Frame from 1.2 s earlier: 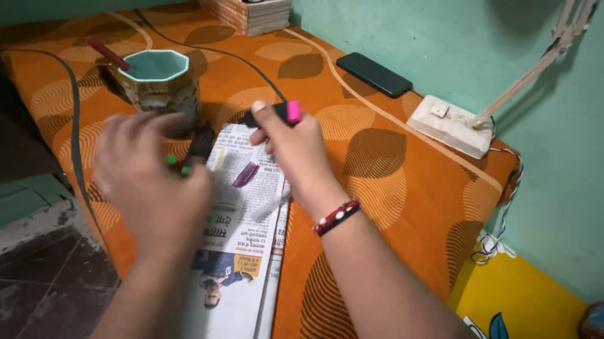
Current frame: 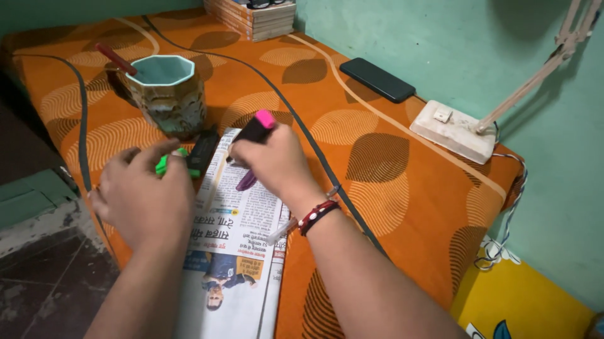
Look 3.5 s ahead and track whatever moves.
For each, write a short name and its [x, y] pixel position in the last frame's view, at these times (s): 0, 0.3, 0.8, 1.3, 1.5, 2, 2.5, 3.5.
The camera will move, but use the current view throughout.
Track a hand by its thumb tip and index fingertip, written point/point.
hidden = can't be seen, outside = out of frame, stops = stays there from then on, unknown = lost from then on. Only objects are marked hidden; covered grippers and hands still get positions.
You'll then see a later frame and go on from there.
black highlighter with pink end: [251, 135] [295, 109] [238, 133] [249, 114] [249, 124] [249, 137] [230, 131] [252, 145]
left hand: [174, 157]/[173, 149] [191, 166]/[174, 150] [183, 160]/[167, 158] [200, 168]/[179, 149] [197, 162]/[171, 134] [194, 164]/[155, 127] [194, 155]/[170, 136] [219, 57]/[211, 12]
right hand: [236, 146]/[242, 152] [276, 107]/[267, 116] [212, 146]/[226, 158] [223, 118]/[246, 145] [245, 125]/[247, 111] [269, 141]/[249, 106] [250, 135]/[238, 106] [276, 89]/[272, 17]

